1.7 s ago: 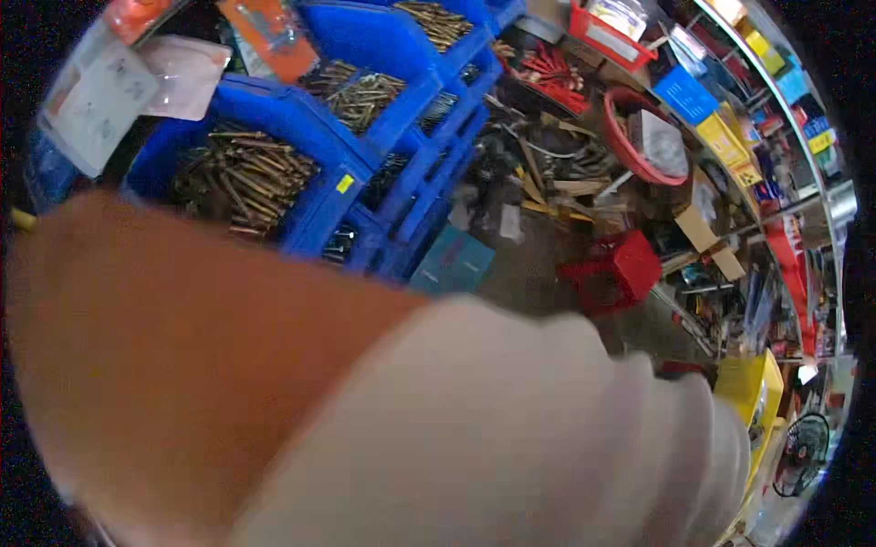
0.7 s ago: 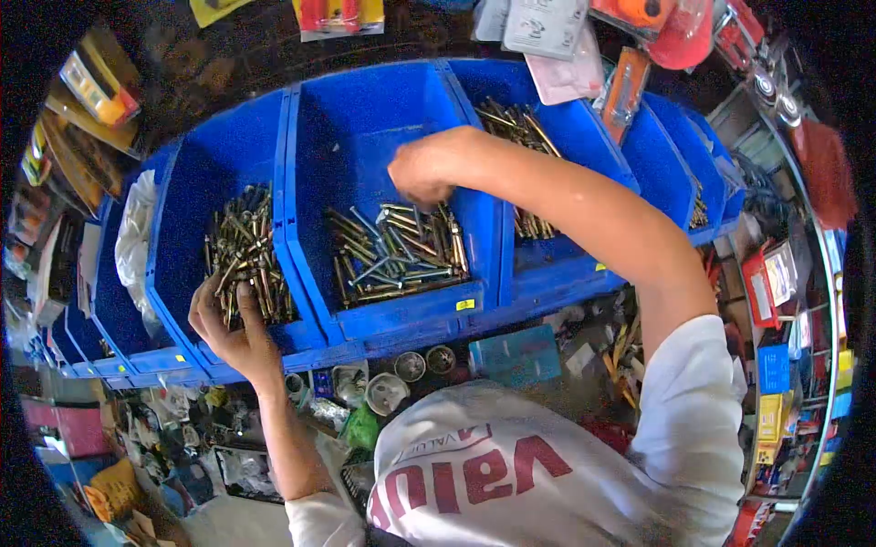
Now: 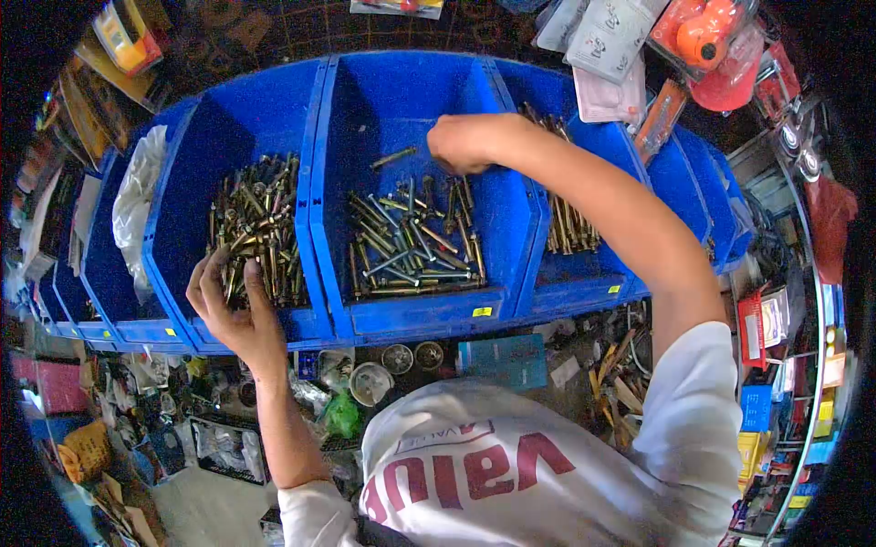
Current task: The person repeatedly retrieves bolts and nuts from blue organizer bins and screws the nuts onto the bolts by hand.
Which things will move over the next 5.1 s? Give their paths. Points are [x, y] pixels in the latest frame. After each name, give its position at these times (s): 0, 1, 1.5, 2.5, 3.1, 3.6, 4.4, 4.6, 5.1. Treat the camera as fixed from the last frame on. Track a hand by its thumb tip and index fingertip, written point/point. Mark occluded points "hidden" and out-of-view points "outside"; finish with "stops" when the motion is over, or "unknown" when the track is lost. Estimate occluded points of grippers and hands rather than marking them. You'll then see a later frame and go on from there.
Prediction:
brass anchor bolt: hidden hidden hidden hidden hidden hidden hidden [401, 218] [394, 347]
left hand: [249, 263]/[225, 249] [243, 267]/[220, 255] [242, 269]/[220, 259] [281, 399]/[263, 388] [297, 402]/[281, 391] [305, 398]/[292, 389] [326, 399]/[310, 388] [344, 396]/[329, 383] [375, 365]/[372, 340]
right hand: [463, 166]/[463, 164] [446, 200]/[453, 175] [428, 191]/[414, 192] [396, 191]/[367, 203] [410, 207]/[383, 227] [426, 224]/[404, 215] [407, 222]/[399, 208] [433, 207]/[436, 191] [435, 348]/[433, 323]

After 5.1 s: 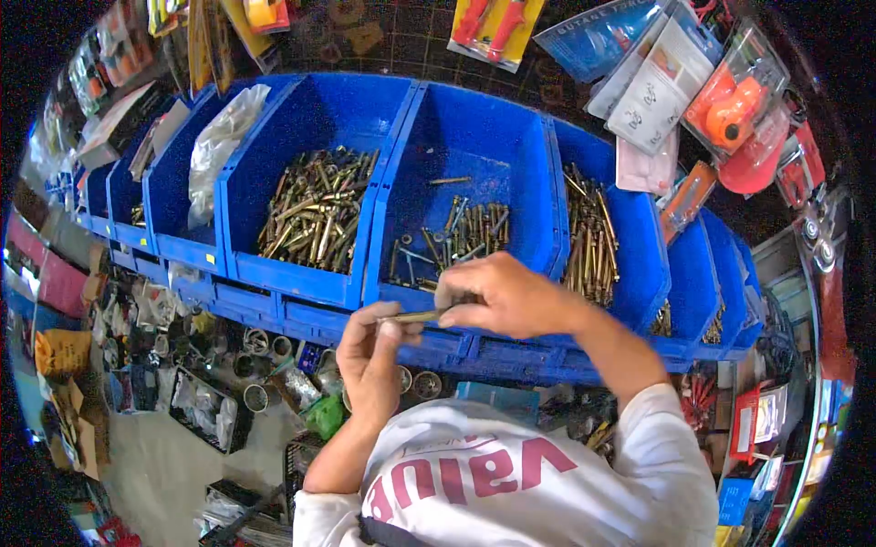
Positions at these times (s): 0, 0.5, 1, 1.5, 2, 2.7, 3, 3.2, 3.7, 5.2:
brass anchor bolt: [415, 317] [377, 357] [387, 349] [401, 355] [391, 359] [403, 352] [411, 351] [415, 352] [411, 327] [395, 310]
left hand: [394, 326]/[398, 308] [360, 341]/[383, 334] [380, 344]/[401, 341] [395, 350]/[413, 347] [386, 356]/[406, 355] [396, 353]/[413, 353] [405, 354]/[422, 353] [409, 356]/[427, 354] [407, 331]/[423, 321] [392, 313]/[397, 304]
right hand: [448, 327]/[452, 308] [424, 225]/[424, 219] [447, 207]/[449, 205] [503, 171]/[500, 168] [484, 207]/[487, 200] [425, 233]/[427, 221] [417, 243]/[426, 229] [421, 245]/[425, 234] [423, 276]/[430, 277] [463, 253]/[455, 254]

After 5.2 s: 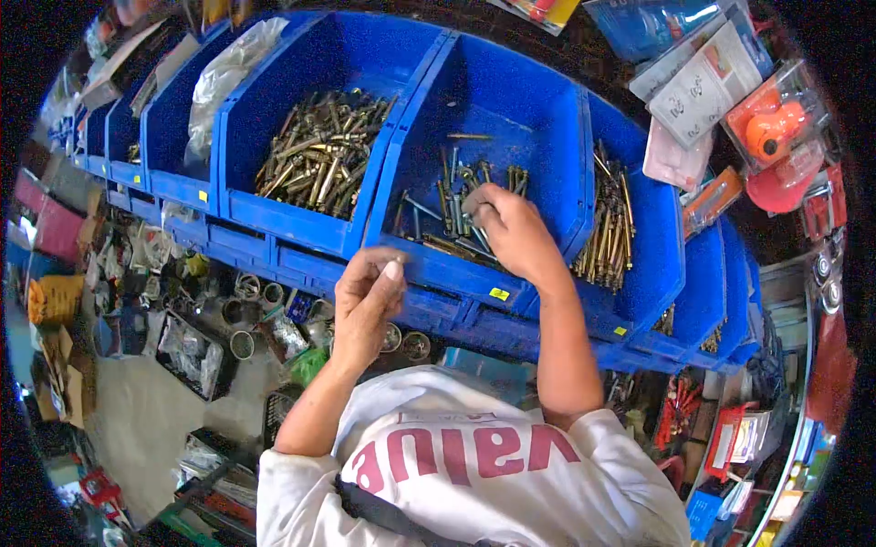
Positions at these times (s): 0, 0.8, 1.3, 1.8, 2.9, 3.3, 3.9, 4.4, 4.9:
brass anchor bolt: [397, 265] [390, 297] [385, 302] [403, 304] [428, 282] [417, 281] [417, 289] stops
small hex nut: hidden hidden hidden hidden [439, 247] [433, 255] [426, 279] [421, 283] [419, 286]
left hand: [394, 268]/[401, 259] [387, 300]/[391, 296] [382, 304]/[387, 299] [399, 307]/[405, 301] [425, 286]/[424, 260] [412, 290]/[422, 274] [412, 296]/[418, 280] [409, 294]/[410, 288] [410, 300]/[408, 296]
right hand: [478, 213]/[468, 213] [455, 228]/[457, 220] [458, 196]/[457, 182] [451, 201]/[460, 187] [451, 247]/[445, 251] [465, 248]/[449, 231] [432, 271]/[427, 269] [427, 291]/[422, 277] [429, 292]/[427, 277]

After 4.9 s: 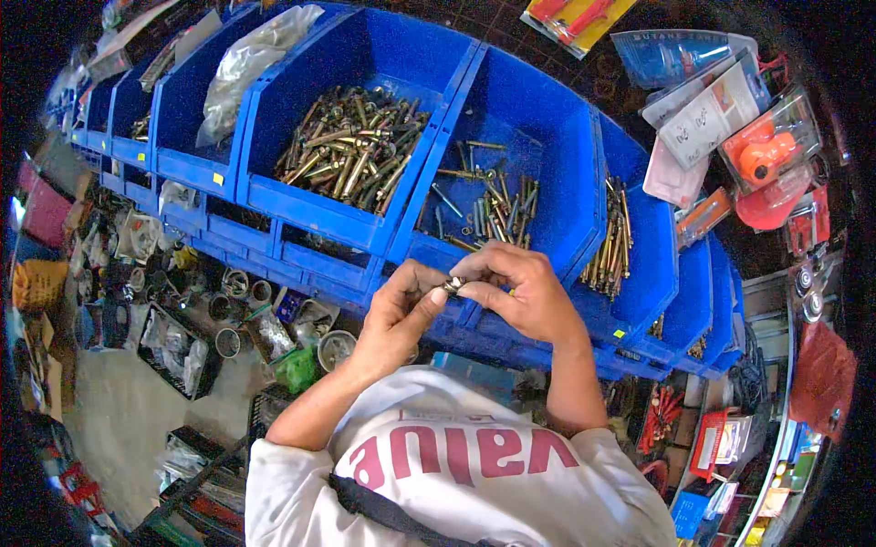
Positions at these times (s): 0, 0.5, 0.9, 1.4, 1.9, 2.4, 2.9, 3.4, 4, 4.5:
brass anchor bolt: [448, 287] [449, 291] [457, 291] [458, 300] [432, 306] [385, 205] [340, 104] hidden hidden hidden
small hex nut: [456, 283] [457, 288] [468, 287] [472, 296] hidden hidden hidden hidden hidden hidden
left hand: [445, 296]/[441, 293] [450, 298]/[445, 295] [458, 298]/[455, 294] [460, 309]/[456, 304] [432, 319]/[434, 308] [407, 303]/[412, 297] [341, 105]/[345, 81] [335, 169]/[333, 165] [452, 319]/[455, 309] [455, 334]/[451, 351]
right hand: [467, 288]/[464, 275] [464, 282]/[471, 278] [494, 271]/[491, 283] [490, 291]/[483, 288] [447, 302]/[452, 311] [427, 286]/[433, 299] [512, 206]/[517, 208] [483, 187]/[476, 175] [501, 328]/[495, 332] [491, 330]/[490, 329]

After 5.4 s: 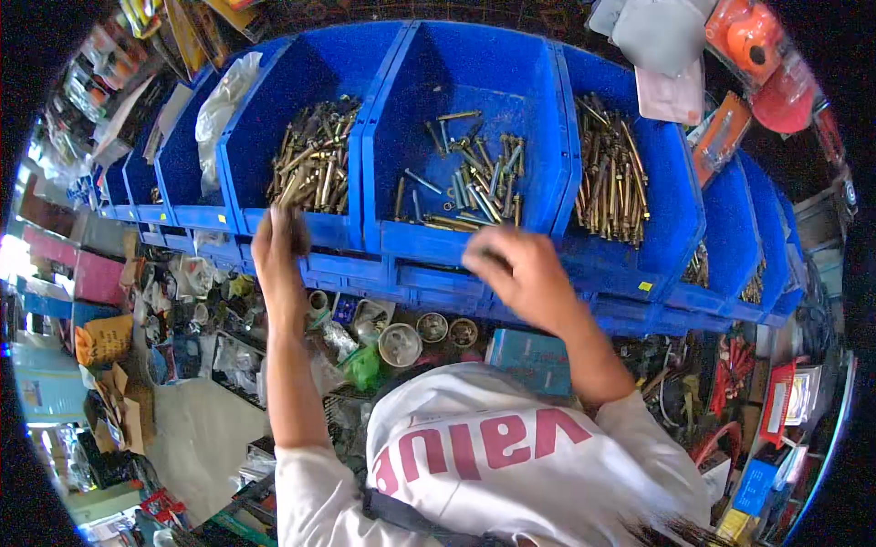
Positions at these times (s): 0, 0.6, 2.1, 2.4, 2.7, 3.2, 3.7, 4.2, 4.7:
silver bolt: hidden [452, 199] hidden [450, 291] [468, 307] [500, 310] hidden hidden hidden
brass anchor bolt: hidden hidden hidden hidden hidden hidden hidden [513, 217] [448, 305]
left hand: [283, 206]/[299, 220] [393, 274]/[394, 262] [437, 300]/[437, 284] [432, 293]/[444, 280] [454, 307]/[460, 306] [485, 306]/[486, 297] [483, 189]/[487, 180] [495, 240]/[496, 228] [414, 319]/[426, 300]
right hand: [470, 263]/[482, 259] [461, 202]/[471, 191] [476, 189]/[480, 181] [475, 285]/[479, 280] [479, 310]/[481, 300] [507, 321]/[507, 310] [531, 325]/[528, 317] [534, 316]/[530, 304] [481, 299]/[477, 295]

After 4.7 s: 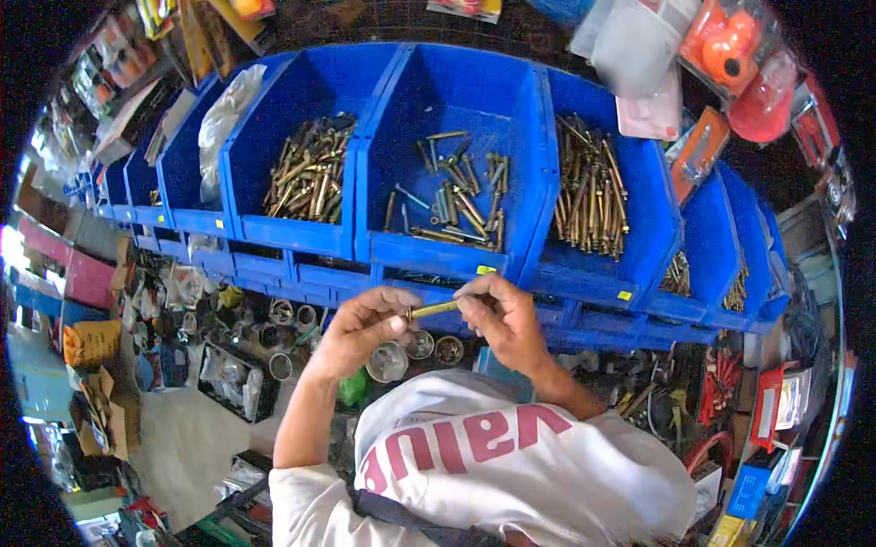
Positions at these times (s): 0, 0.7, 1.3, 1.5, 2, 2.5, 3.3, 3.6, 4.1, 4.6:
brass anchor bolt: [433, 309] [278, 174] hidden hidden hidden hidden hidden hidden hidden hidden
brass anchor bolt: hidden hidden hidden [431, 158] [434, 267] [430, 325] [273, 166] hidden hidden hidden
silver bolt: [412, 196] [412, 196] [412, 196] [412, 196] [412, 196] [412, 196] [412, 196] [417, 212] [429, 248] [418, 279]
left hand: [401, 321]/[412, 304] [280, 190]/[271, 167] [315, 237]/[314, 234] [367, 284]/[371, 274] [404, 276]/[420, 298] [412, 332]/[417, 352] [255, 196]/[276, 191] [296, 226]/[307, 224] [395, 292]/[400, 264] [411, 287]/[415, 297]
right hand: [464, 304]/[460, 301] [444, 245]/[451, 242] [454, 152]/[455, 154] [436, 160]/[441, 155] [453, 260]/[451, 248] [449, 317]/[455, 320] [409, 257]/[421, 252] [422, 199]/[425, 194] [440, 258]/[441, 248] [424, 268]/[438, 265]

